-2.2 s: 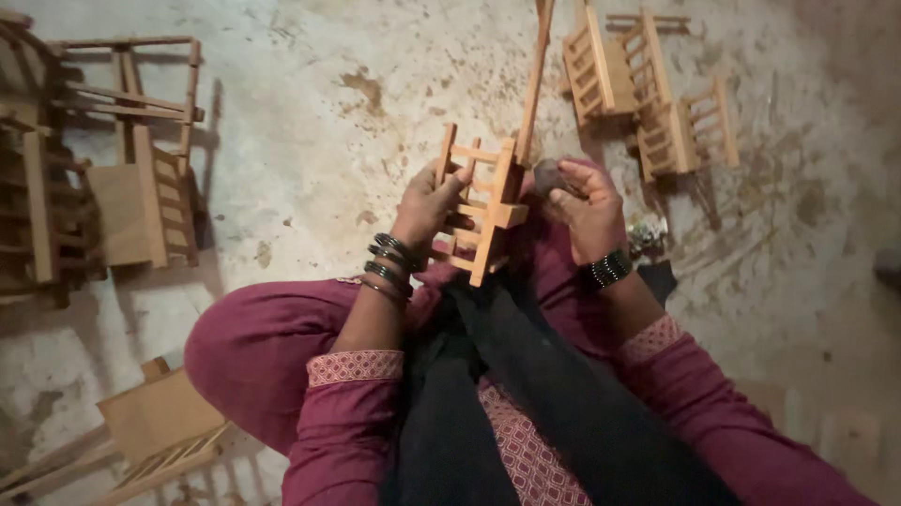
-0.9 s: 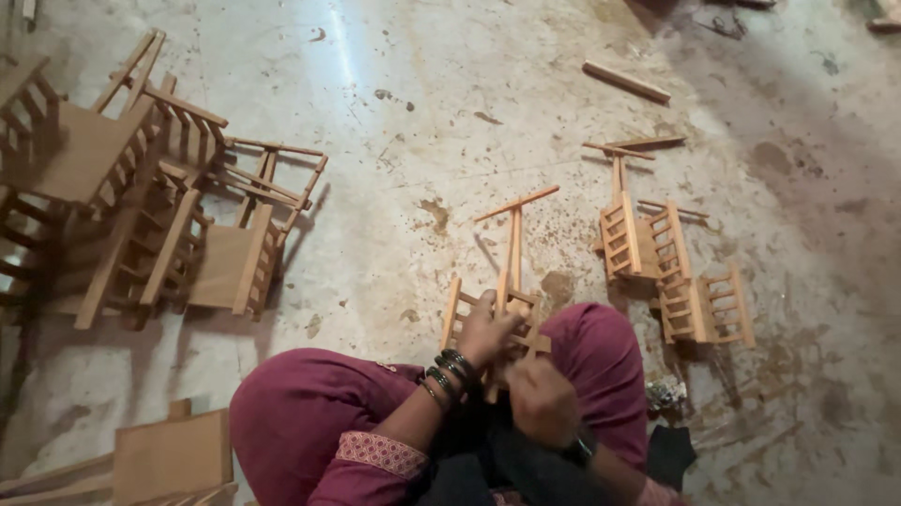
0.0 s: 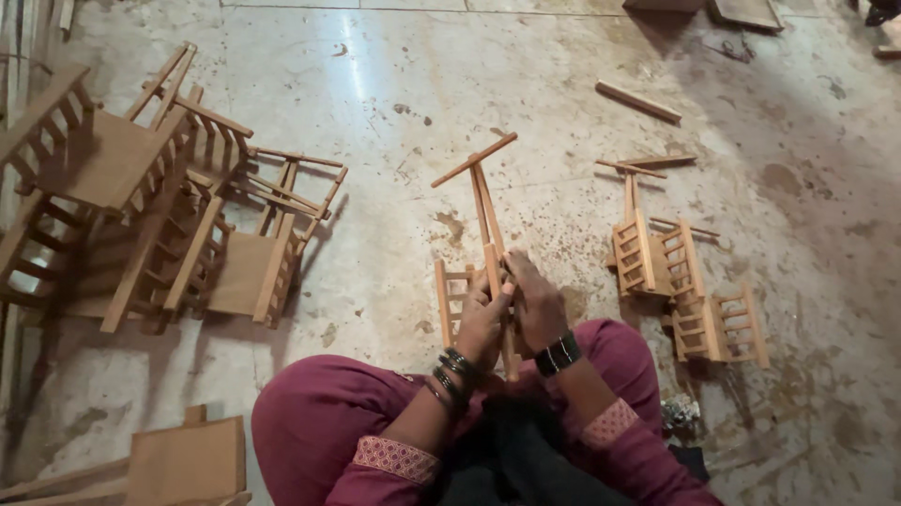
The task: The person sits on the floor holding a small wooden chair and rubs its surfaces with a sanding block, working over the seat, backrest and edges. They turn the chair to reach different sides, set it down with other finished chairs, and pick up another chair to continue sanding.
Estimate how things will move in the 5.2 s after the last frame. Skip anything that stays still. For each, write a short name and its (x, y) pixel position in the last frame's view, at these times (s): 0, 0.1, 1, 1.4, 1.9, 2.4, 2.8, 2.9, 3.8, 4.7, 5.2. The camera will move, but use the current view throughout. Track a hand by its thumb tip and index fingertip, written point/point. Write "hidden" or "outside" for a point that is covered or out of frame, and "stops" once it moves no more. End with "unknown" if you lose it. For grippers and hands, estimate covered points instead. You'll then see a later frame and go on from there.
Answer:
small wooden chair-like cart with T-shaped pole: (486, 302) (483, 294) (479, 288) (467, 297) (484, 305) (514, 328) (520, 335) (521, 337) (510, 338) (469, 288) (468, 290)
small dark sanding pad: (508, 273) (504, 273) (501, 292) (499, 301) (553, 301) (550, 279) (559, 303) (570, 301) (552, 304) (511, 294) (514, 282)
left hand: (509, 286)/(515, 273) (505, 280)/(509, 265) (502, 269)/(509, 253) (476, 270)/(481, 254) (487, 286)/(478, 264) (506, 300)/(510, 281) (517, 304)/(518, 282) (517, 308)/(522, 289) (508, 303)/(521, 296) (476, 275)/(466, 241) (476, 279)/(466, 248)
right hand: (515, 282)/(511, 254) (512, 307)/(511, 274) (554, 370)/(537, 339) (522, 313)/(504, 283) (556, 310)/(570, 270) (573, 291)/(560, 280) (565, 323)/(566, 305) (581, 313)/(585, 301) (559, 317)/(557, 306) (532, 297)/(523, 265) (533, 311)/(524, 274)

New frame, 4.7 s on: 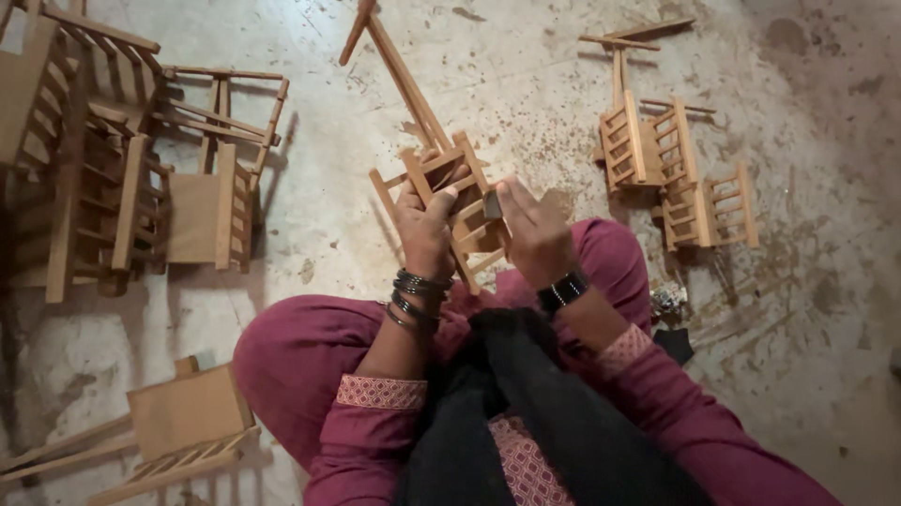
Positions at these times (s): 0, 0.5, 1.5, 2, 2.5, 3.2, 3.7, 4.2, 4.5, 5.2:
small wooden chair-like cart with T-shaped pole: (448, 204) (446, 207) (427, 206) (420, 191) (438, 194) (465, 195) (480, 183) (470, 189) (477, 197) (481, 197)
small dark sanding pad: (493, 205) (496, 191) (476, 165) (509, 176) (520, 199) (509, 196) (543, 185) (491, 214) (438, 278) (466, 190)
left hand: (453, 190)/(438, 153) (453, 194)/(439, 160) (463, 196)/(454, 191) (458, 190)/(441, 162) (458, 174)/(452, 141) (435, 173)/(446, 148) (445, 164)/(427, 142) (419, 159)/(434, 179) (412, 159)/(448, 158) (435, 152)/(456, 162)
right hand: (515, 206)/(502, 173) (518, 220)/(505, 181) (491, 174)/(488, 162) (519, 197)/(510, 178) (522, 175)/(512, 169) (513, 171)/(482, 167) (539, 168)/(543, 167) (491, 219)/(494, 210) (461, 293)/(451, 291) (490, 211)/(471, 181)

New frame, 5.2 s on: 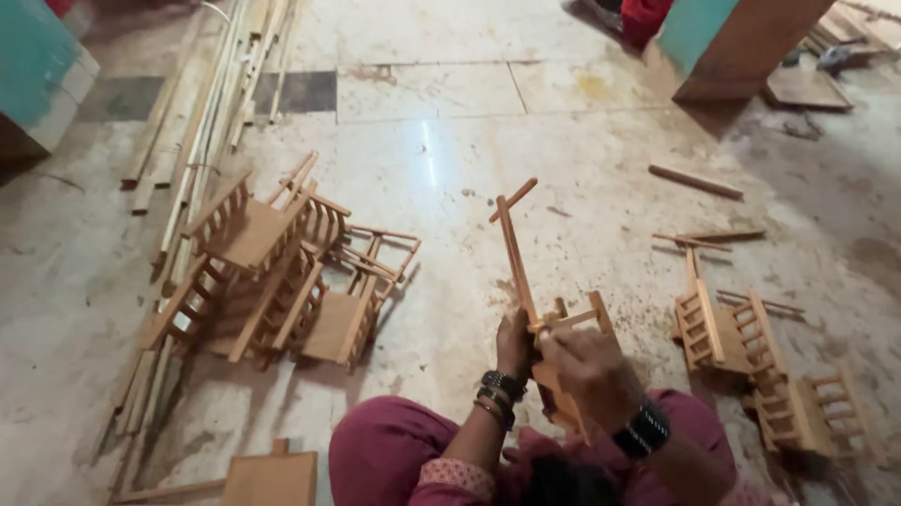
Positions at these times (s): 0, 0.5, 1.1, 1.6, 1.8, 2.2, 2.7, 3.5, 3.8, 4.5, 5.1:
small wooden chair-like cart with T-shaped pole: (558, 351) (558, 353) (554, 345) (556, 360) (562, 362) (573, 378) (575, 371) (565, 378) (571, 389) (583, 400) (576, 399)
small dark sanding pad: (543, 336) (551, 331) (539, 346) (558, 337) (582, 330) (584, 363) (599, 350) (591, 365) (614, 361) (608, 374) (608, 367)
left hand: (521, 306)/(538, 318) (530, 303)/(542, 306) (528, 310)/(531, 308) (545, 311)/(537, 307) (536, 311)/(534, 310) (534, 329)/(550, 332) (536, 318)/(550, 326) (530, 329)/(535, 342) (524, 330)/(539, 338) (544, 340)/(542, 346) (556, 348)/(549, 342)
right hand: (563, 358)/(549, 328) (567, 352)/(558, 330) (561, 362)/(550, 346) (568, 348)/(561, 331) (597, 341)/(588, 324) (599, 374)/(590, 357) (603, 374)/(596, 353) (588, 398)/(581, 371) (620, 382)/(608, 366) (619, 384)/(610, 372) (601, 389)/(598, 369)

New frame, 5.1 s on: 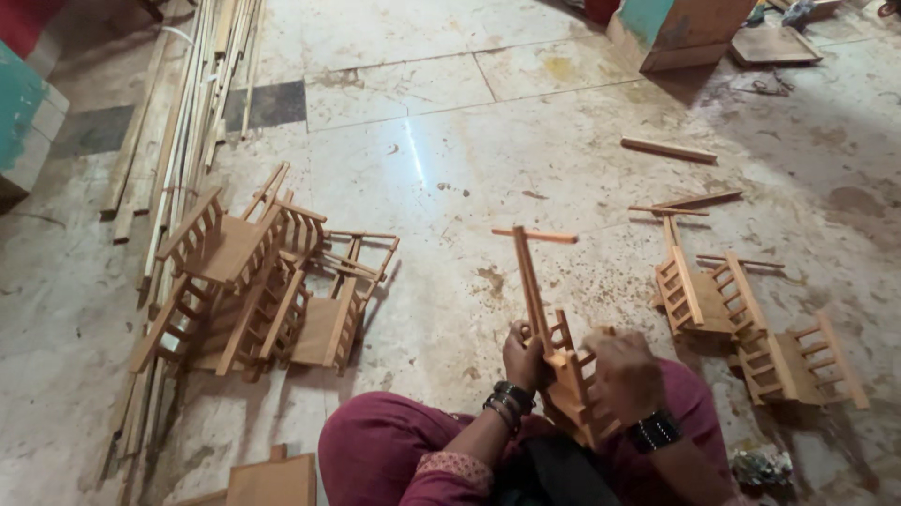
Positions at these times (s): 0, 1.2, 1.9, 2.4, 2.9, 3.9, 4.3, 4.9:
small wooden chair-like cart with T-shaped pole: (567, 377) (577, 416) (559, 368) (563, 351) (540, 330) (543, 332) (545, 336) (550, 342)
small dark sanding pad: (591, 342) (564, 373) (550, 311) (584, 386) (541, 343) (570, 372) (546, 328) (555, 358)
left hand: (542, 329)/(536, 324) (561, 346)/(583, 355) (521, 309)/(545, 318) (512, 309)/(535, 316) (485, 303)/(500, 307) (489, 302)/(494, 302) (495, 306)/(507, 309) (498, 306)/(511, 317)
right hand: (587, 364)/(582, 344) (579, 375)/(570, 362) (561, 323)/(552, 311) (597, 402)/(582, 390) (544, 362)/(541, 345) (580, 374)/(571, 366) (557, 343)/(549, 334) (570, 371)/(557, 360)

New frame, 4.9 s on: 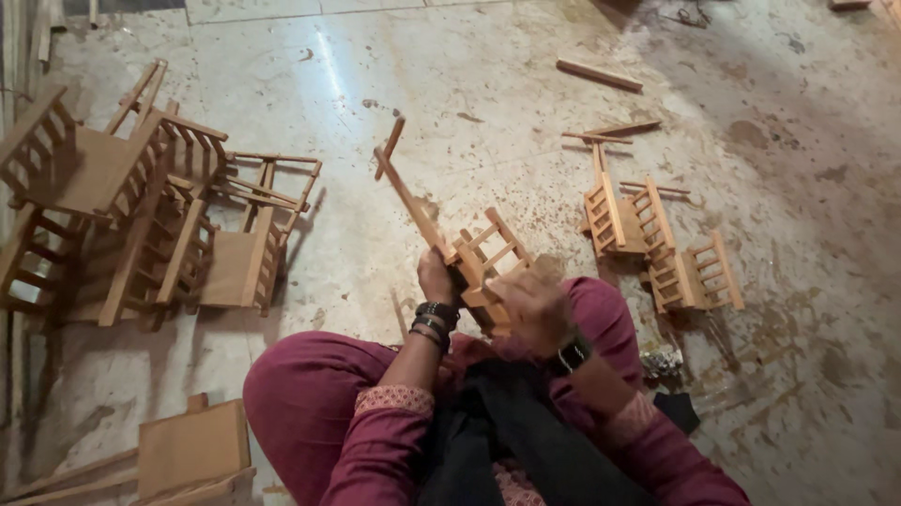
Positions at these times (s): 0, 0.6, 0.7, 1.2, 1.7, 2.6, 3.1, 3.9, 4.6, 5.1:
small wooden chair-like cart with T-shaped pole: (486, 270) (483, 269) (485, 273) (507, 281) (499, 282) (510, 265) (526, 297) (524, 299) (529, 294) (522, 290)
small dark sanding pad: (494, 284) (534, 289) (512, 301) (478, 331) (524, 300) (546, 261) (541, 248) (533, 259) (541, 266) (536, 276)
left hand: (434, 235)/(446, 247) (429, 235)/(458, 243) (428, 243)/(459, 245) (480, 261)/(452, 252) (498, 274)/(462, 271) (499, 255)/(475, 242) (529, 281)/(497, 257) (530, 287)/(497, 258) (530, 279)/(498, 255) (524, 276)/(499, 256)
right hand: (508, 295)/(496, 286) (545, 307)/(535, 294) (524, 312)/(517, 302) (494, 333)/(481, 326) (537, 305)/(528, 297) (549, 269)/(549, 250) (548, 264)/(546, 246) (549, 263)/(535, 256) (553, 286)/(542, 269) (541, 300)/(544, 271)

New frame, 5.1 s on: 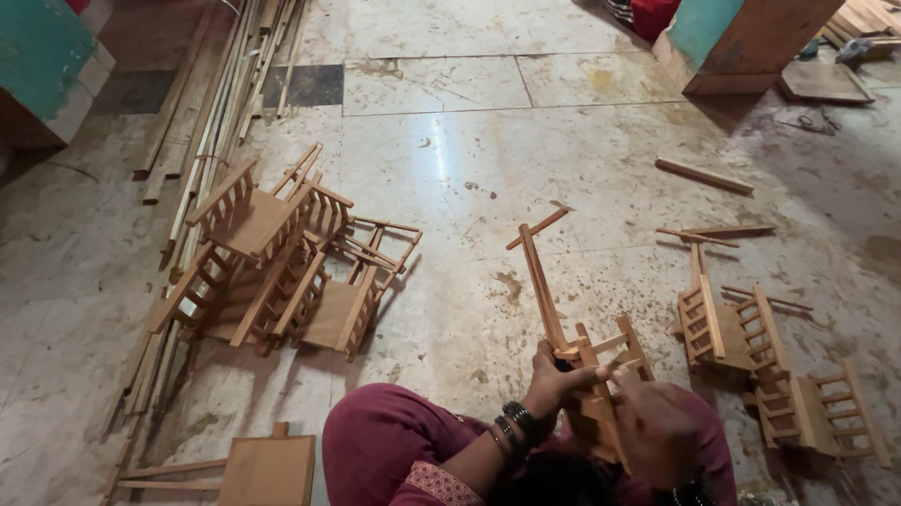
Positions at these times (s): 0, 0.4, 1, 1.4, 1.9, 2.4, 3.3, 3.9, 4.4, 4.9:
small dark sanding pad: (615, 372) (626, 381) (594, 369) (628, 364) (650, 439) (612, 375) (631, 471) (597, 405) (603, 328) (639, 454)
left hand: (602, 370)/(577, 344) (599, 366)/(570, 341) (593, 363)/(564, 343) (592, 367)/(574, 349) (575, 365)/(561, 342) (558, 366)/(551, 343) (578, 372)/(570, 347) (558, 348)/(561, 347) (559, 349)/(562, 344) (575, 346)/(574, 338)
right hand: (619, 399)/(624, 368) (626, 404)/(621, 375) (620, 389)/(616, 368) (638, 375)/(622, 358) (680, 463)/(648, 432) (622, 386)/(618, 372) (657, 479)/(638, 458) (607, 443)/(595, 413) (616, 349)/(612, 335) (655, 475)/(640, 456)

